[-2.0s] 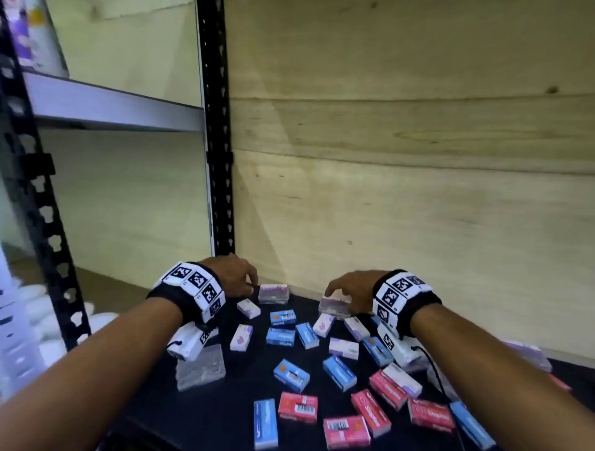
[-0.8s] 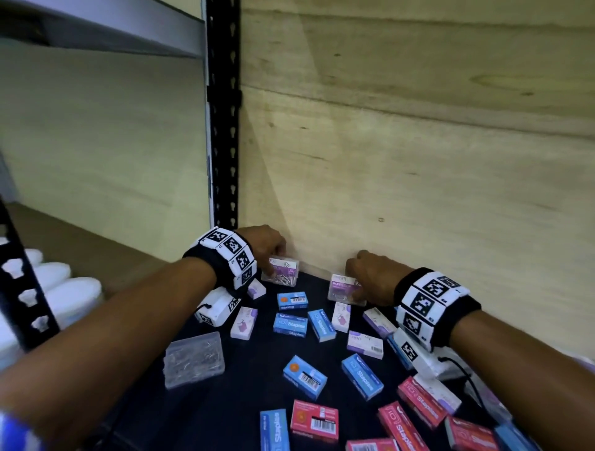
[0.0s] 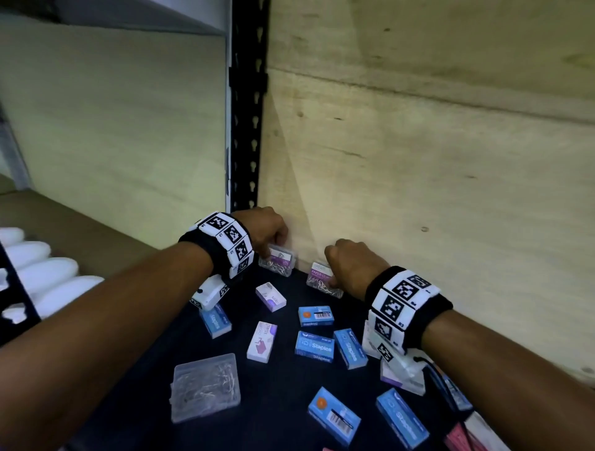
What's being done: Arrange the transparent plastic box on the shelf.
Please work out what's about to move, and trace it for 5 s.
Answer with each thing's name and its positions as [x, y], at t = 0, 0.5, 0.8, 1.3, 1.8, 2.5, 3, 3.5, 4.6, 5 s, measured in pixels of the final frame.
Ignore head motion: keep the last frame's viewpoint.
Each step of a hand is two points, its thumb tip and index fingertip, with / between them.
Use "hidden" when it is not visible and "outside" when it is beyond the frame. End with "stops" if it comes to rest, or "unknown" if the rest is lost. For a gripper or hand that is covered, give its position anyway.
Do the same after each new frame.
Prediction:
clear plastic clip box with purple label: [324, 279] [311, 272] stops
small white and purple staple box: [271, 297] [271, 297] [271, 297] [271, 297] [269, 298] [264, 301] [269, 301] [365, 289] [387, 307] hidden
small blue staple box: [316, 315] [316, 315] [316, 315] [316, 315] [313, 315] [315, 302] [319, 303] [411, 306] [417, 317] hidden
left hand: [265, 258]/[277, 246] [262, 253]/[276, 239] [260, 252]/[273, 243] [264, 280]/[274, 273] [263, 305]/[275, 292] [257, 310]/[263, 289] [266, 305]/[271, 292] [367, 286]/[372, 278] [397, 317]/[394, 302] [490, 391]/[463, 359]
right hand: [330, 280]/[334, 261] [322, 270]/[319, 252] [321, 268]/[321, 257] [320, 298]/[323, 285] [322, 330]/[321, 305] [321, 300]/[325, 304] [327, 299]/[330, 303] [424, 303]/[426, 308] [440, 320]/[448, 318] [545, 390]/[539, 386]

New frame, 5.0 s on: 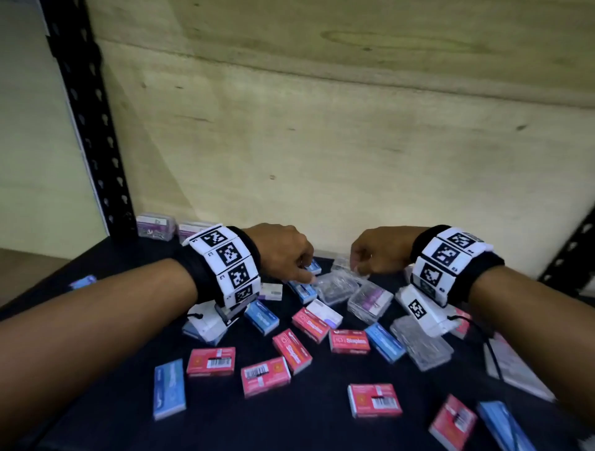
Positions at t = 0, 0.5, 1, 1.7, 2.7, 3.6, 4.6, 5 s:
clear plastic clip box with purple label: [335, 286] [341, 285] [340, 281] [338, 282] [323, 260] [161, 236] [148, 244] [147, 244]
clear plastic clip box with purple label: [370, 302] [366, 299] [389, 288] [389, 291] [386, 291] [232, 241] [205, 249] [206, 249]
left hand: [316, 278]/[306, 266] [338, 299]/[331, 272] [338, 269]/[337, 275] [344, 267]/[336, 273] [327, 257]/[350, 244] [146, 238]/[152, 220] [130, 244]/[140, 227] [135, 239]/[154, 224]
right hand: [353, 270]/[354, 271] [360, 321]/[373, 291] [388, 309]/[378, 282] [378, 299]/[374, 282] [391, 304]/[381, 266] [229, 242]/[231, 226] [198, 239]/[197, 224] [203, 239]/[200, 230]

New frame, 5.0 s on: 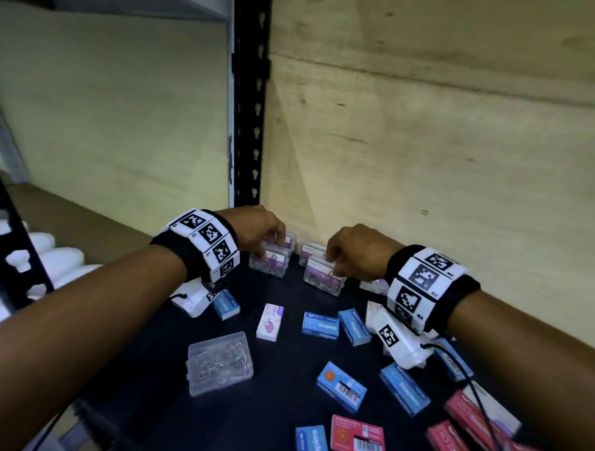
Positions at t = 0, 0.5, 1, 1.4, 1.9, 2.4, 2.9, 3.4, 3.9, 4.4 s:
clear plastic clip box with purple label: [324, 276] [311, 271] [307, 269] [306, 267] stops
small blue staple box: [226, 304] [226, 304] [226, 304] [226, 304] [218, 301] [308, 297] [502, 371] [507, 381] [501, 378] [501, 378]
small white and purple staple box: [271, 322] [271, 322] [271, 322] [271, 322] [268, 322] [373, 316] [552, 372] [542, 391] stops
left hand: [264, 254]/[281, 242] [256, 249]/[273, 237] [258, 252]/[262, 240] [215, 285]/[242, 279] [205, 309]/[224, 292] [299, 312]/[300, 287] [497, 383]/[483, 349] [500, 391]/[485, 363] [521, 345]/[529, 321] [514, 349]/[529, 330]
right hand: [333, 269]/[328, 257] [317, 265]/[313, 253] [307, 260]/[306, 252] [290, 319]/[266, 306] [282, 325]/[262, 313] [388, 331]/[380, 308] [585, 404]/[568, 364] [574, 424]/[562, 386] outside outside

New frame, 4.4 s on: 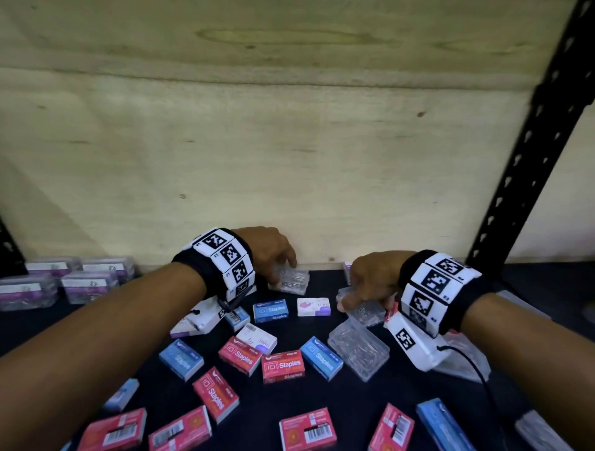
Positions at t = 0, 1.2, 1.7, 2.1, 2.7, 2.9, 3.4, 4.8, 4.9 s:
clear plastic clip box with purple label: [291, 280] [295, 277] [281, 268] [166, 263] outside outside [1, 330] [22, 315] [20, 316]
clear plastic clip box with purple label: [363, 308] [367, 295] [357, 283] [243, 261] [65, 293] [60, 305] [61, 316] [65, 312] [66, 312]
left hand: [280, 283]/[295, 264] [294, 259]/[289, 268] [277, 267]/[277, 256] [147, 263]/[156, 248] outside outside outside outside outside
right hand: [337, 308]/[368, 303] [359, 290]/[353, 275] [352, 282]/[351, 272] [244, 259]/[240, 252] [57, 296]/[59, 275] [48, 309]/[52, 289] [44, 319]/[56, 305] [58, 311]/[54, 294] [55, 312]/[53, 295]

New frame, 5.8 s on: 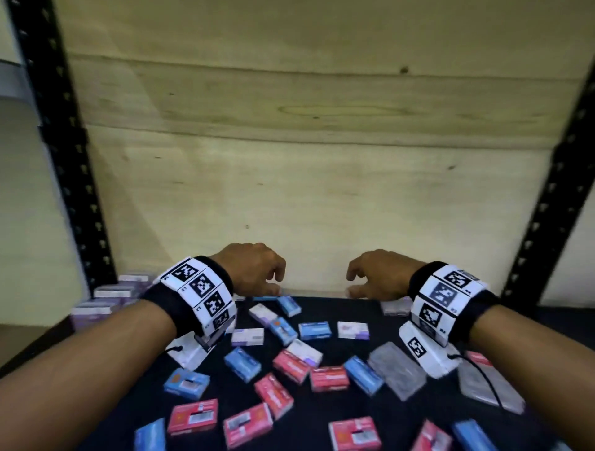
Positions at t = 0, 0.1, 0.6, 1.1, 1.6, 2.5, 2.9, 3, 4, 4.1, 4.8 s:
clear plastic clip box with purple label: [397, 370] [397, 370] [397, 370] [399, 371] [409, 370] [405, 348] [405, 342] [395, 335] [93, 324] [78, 334] [64, 349]
clear plastic clip box with purple label: [397, 306] [397, 306] [397, 306] [399, 304] [400, 303] [407, 303] [408, 301] [406, 295] [191, 302] [174, 313] [141, 328]
left hand: [284, 290]/[282, 278] [312, 294]/[309, 282] [397, 344]/[389, 332] [390, 382]/[408, 348] [411, 375]/[415, 355] [417, 324]/[409, 333] [396, 345]/[398, 329] [389, 335]/[391, 317] [101, 321]/[123, 304] [83, 331]/[107, 317] [71, 356]/[100, 322]
right hand: [344, 291]/[348, 277] [379, 290]/[381, 278] [428, 312]/[418, 295] [413, 315]/[409, 297] [411, 318]/[412, 301] [419, 309]/[412, 290] [418, 305]/[412, 287] [415, 298]/[409, 281] [198, 304]/[197, 287] [180, 314]/[181, 295] [145, 327]/[151, 310]

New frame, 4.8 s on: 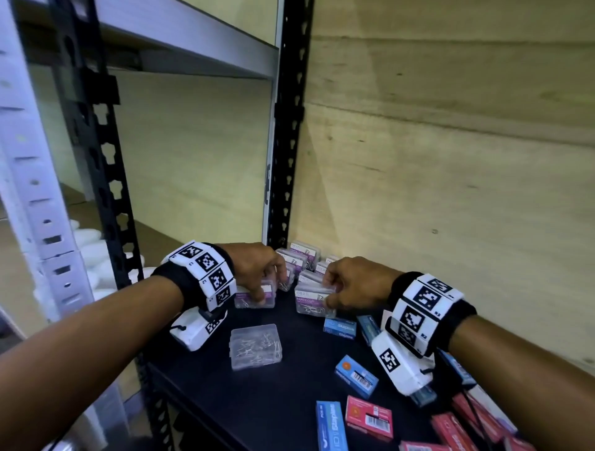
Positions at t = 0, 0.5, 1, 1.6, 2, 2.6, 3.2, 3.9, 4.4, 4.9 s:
clear plastic clip box with purple label: [314, 300] [307, 302] [302, 302] [301, 302] [303, 303] [303, 303] hidden hidden hidden hidden
left hand: [262, 303]/[282, 282] [245, 299]/[264, 277] [244, 288]/[264, 275] [250, 282]/[268, 270] [290, 274]/[302, 255] outside/[573, 433] outside outside outside outside
right hand: [321, 302]/[325, 287] [310, 307]/[315, 290] [310, 308]/[311, 291] [308, 309]/[308, 291] [344, 309]/[345, 289] outside outside outside outside outside

